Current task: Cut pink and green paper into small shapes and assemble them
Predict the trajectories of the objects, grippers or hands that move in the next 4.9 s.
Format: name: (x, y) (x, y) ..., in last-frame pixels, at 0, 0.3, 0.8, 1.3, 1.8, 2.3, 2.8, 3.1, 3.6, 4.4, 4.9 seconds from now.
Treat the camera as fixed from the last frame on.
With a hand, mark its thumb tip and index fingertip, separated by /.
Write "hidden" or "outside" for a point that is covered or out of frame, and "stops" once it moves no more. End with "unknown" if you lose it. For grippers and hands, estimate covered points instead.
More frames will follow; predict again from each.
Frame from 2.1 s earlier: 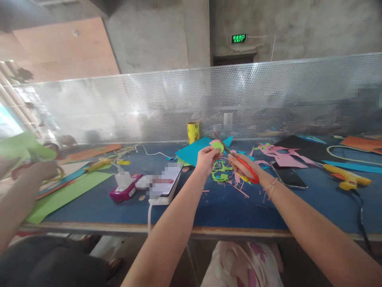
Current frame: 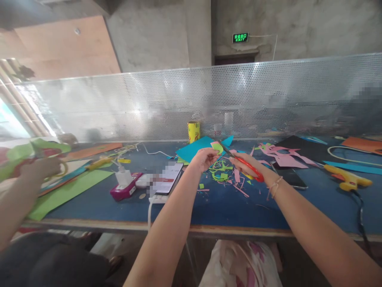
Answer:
left hand: (218, 153)/(217, 152) (217, 154)/(216, 153) (217, 154)/(217, 153) (219, 152)/(219, 151) (221, 151)/(220, 152) (224, 152)/(221, 153) (222, 152)/(221, 151) (221, 150)/(219, 144) stops

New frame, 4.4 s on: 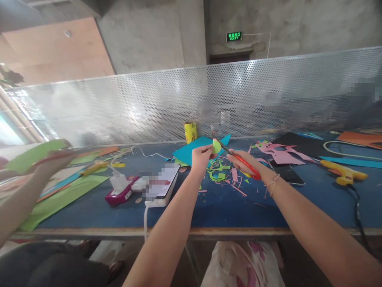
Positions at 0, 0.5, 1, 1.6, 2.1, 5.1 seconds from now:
red-handled scissors: (242, 161) (242, 162) (242, 162) (243, 162) (244, 162) (246, 172)
green paper circle: (217, 146) (216, 146) (216, 147) (217, 148) (218, 150) (216, 162)
left hand: (215, 148)/(215, 145) (214, 149)/(214, 145) (213, 149)/(214, 145) (214, 150)/(215, 147) (217, 151)/(217, 150) (214, 163)/(215, 161)

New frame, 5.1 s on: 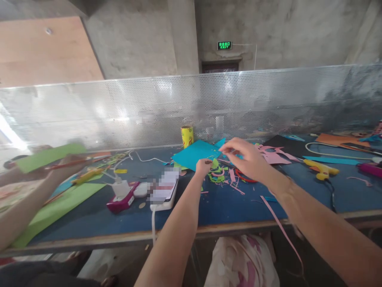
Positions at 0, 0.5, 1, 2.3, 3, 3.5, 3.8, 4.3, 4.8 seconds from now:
green paper circle: (214, 164) (220, 161) (228, 163) hidden (229, 172) stops
pink paper ring cutout: hidden hidden (217, 164) (207, 168) (220, 158) stops
left hand: (212, 165)/(213, 163) (219, 162)/(219, 165) (216, 165)/(217, 165) (205, 168)/(205, 166) (224, 159)/(221, 162) (222, 158)/(218, 162) (222, 158)/(217, 161) (221, 164)/(220, 164) (225, 164)/(222, 163)

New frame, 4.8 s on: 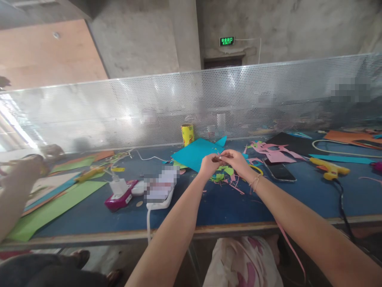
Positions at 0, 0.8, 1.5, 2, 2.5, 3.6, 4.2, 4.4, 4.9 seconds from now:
green paper circle: (229, 171) (229, 171) (229, 171) (229, 171) (229, 171) (227, 170) (225, 164) (225, 161) (222, 157)
left hand: (225, 163)/(222, 162) (226, 165)/(221, 165) (218, 155)/(219, 159) (213, 153)/(216, 155) (211, 152)/(216, 153) (210, 158)/(213, 160) (211, 156)/(212, 157) (210, 154)/(212, 155) (217, 156)/(219, 156)
right hand: (220, 158)/(221, 156) (223, 156)/(222, 160) (225, 154)/(225, 154) (223, 159)/(222, 156) (226, 157)/(224, 155) (228, 172)/(225, 172) (227, 166)/(226, 165) (226, 161)/(225, 157) (226, 162)/(221, 154)

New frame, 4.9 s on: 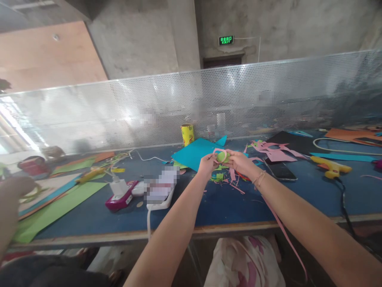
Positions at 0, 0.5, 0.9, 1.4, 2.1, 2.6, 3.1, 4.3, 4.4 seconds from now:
green paper circle: (222, 157) (222, 157) (221, 157) (224, 161) (223, 173) (223, 173) (217, 157) (221, 159) (221, 159)
pink paper ring cutout: (220, 155) (224, 156) (223, 175) (223, 175) (220, 161) (223, 160) (222, 156) stops
left hand: (217, 155)/(219, 155) (219, 156)/(221, 157) (220, 157)/(219, 156) (223, 163)/(221, 162) (227, 165)/(221, 166) (227, 166)/(222, 166) (214, 153)/(212, 155) (220, 156)/(219, 158) (221, 156)/(219, 158)
right hand: (226, 161)/(221, 153) (225, 160)/(220, 153) (223, 159)/(220, 154) (226, 159)/(222, 158) (225, 170)/(220, 168) (222, 163)/(224, 163) (218, 163)/(220, 157) (222, 157)/(221, 156) (221, 157)/(221, 155)

